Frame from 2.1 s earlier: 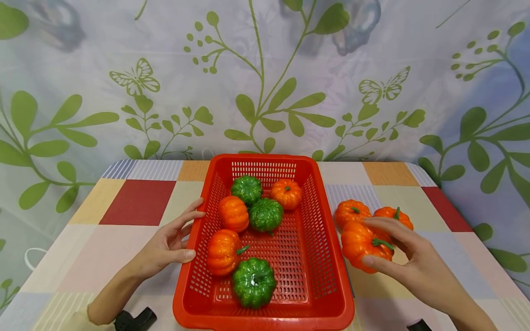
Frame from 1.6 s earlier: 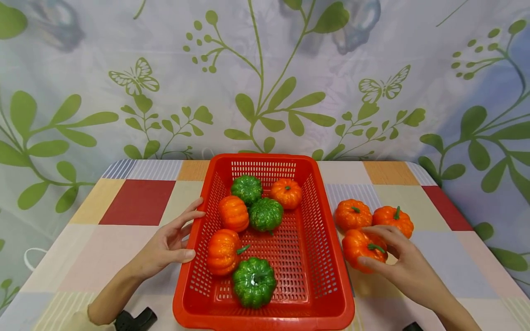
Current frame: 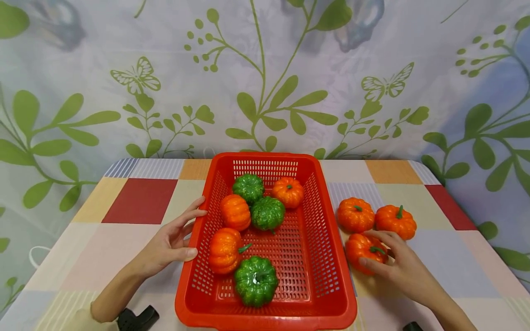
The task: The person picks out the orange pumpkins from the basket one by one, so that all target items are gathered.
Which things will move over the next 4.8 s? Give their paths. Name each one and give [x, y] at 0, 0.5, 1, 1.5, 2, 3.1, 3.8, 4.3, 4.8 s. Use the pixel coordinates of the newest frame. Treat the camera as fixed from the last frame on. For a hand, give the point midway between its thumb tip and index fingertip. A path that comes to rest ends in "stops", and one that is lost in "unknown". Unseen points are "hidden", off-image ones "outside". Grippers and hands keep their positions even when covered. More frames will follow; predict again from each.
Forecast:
right hand: [365, 247] [366, 246] [367, 244] [364, 238] [336, 221] [238, 230] [225, 244] stops

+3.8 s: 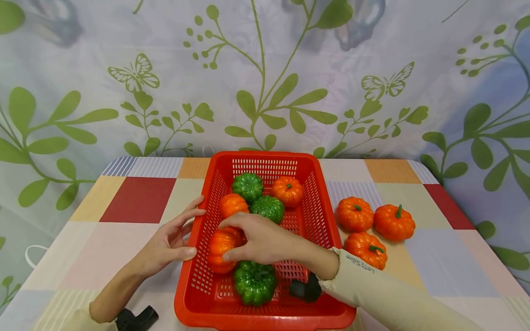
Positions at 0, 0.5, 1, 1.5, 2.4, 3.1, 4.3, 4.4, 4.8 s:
orange toy pumpkin: [224, 250] [224, 253] [225, 252] [227, 247] [250, 233] [294, 227] [357, 230] [365, 232] [391, 238]
right hand: [224, 244] [223, 248] [223, 246] [224, 240] [248, 223] [294, 221] [362, 228] [368, 229] [392, 234]

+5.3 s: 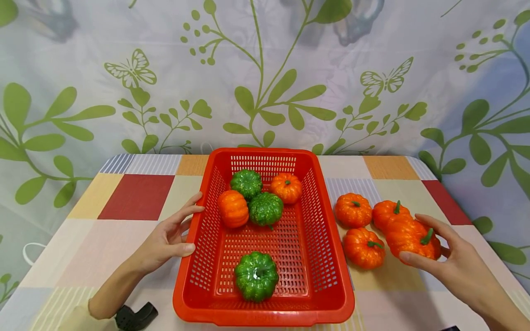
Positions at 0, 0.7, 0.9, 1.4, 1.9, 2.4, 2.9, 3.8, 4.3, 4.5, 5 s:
orange toy pumpkin: [412, 241] [408, 251] [408, 253] [407, 255] [408, 255] [405, 250] stops
right hand: [413, 234] [411, 250] [411, 251] [408, 252] [407, 251] [406, 237] [362, 221] [252, 204] [224, 200] [220, 204] [230, 202]

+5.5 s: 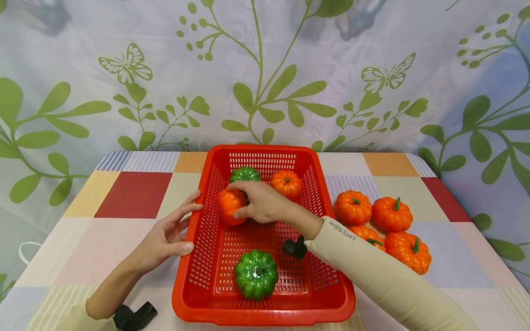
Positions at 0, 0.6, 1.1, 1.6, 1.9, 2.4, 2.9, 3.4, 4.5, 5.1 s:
orange toy pumpkin: [231, 207] [230, 204] [232, 198] [239, 205] [253, 203] [281, 203] [312, 205] [338, 218] [381, 267] [381, 289]
right hand: [232, 203] [229, 197] [230, 191] [233, 200] [247, 196] [278, 201] [313, 207] [337, 219] [384, 269] [382, 293]

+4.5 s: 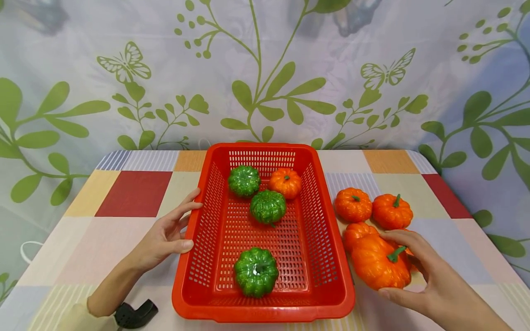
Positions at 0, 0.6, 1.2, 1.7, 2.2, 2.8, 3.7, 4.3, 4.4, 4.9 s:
orange toy pumpkin: [380, 264] [381, 286] stops
orange toy pumpkin: [286, 183] [286, 183] [286, 183] [286, 183] [286, 183] [286, 183] [286, 183] [281, 183] [280, 183] [275, 184]
right hand: [384, 266] [382, 291] [382, 294] [383, 292] [386, 287] [364, 236] [286, 172] [275, 170] [274, 172] [272, 176]

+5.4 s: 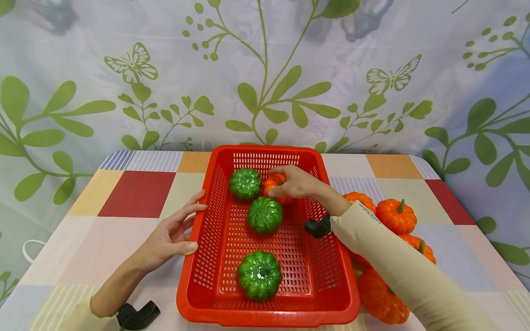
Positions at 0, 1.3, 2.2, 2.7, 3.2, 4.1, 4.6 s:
orange toy pumpkin: [278, 188] [274, 185] [271, 180] [275, 189] [292, 204] [343, 236] [378, 244]
right hand: [272, 184] [271, 178] [270, 170] [274, 181] [292, 195] [345, 226] [390, 239]

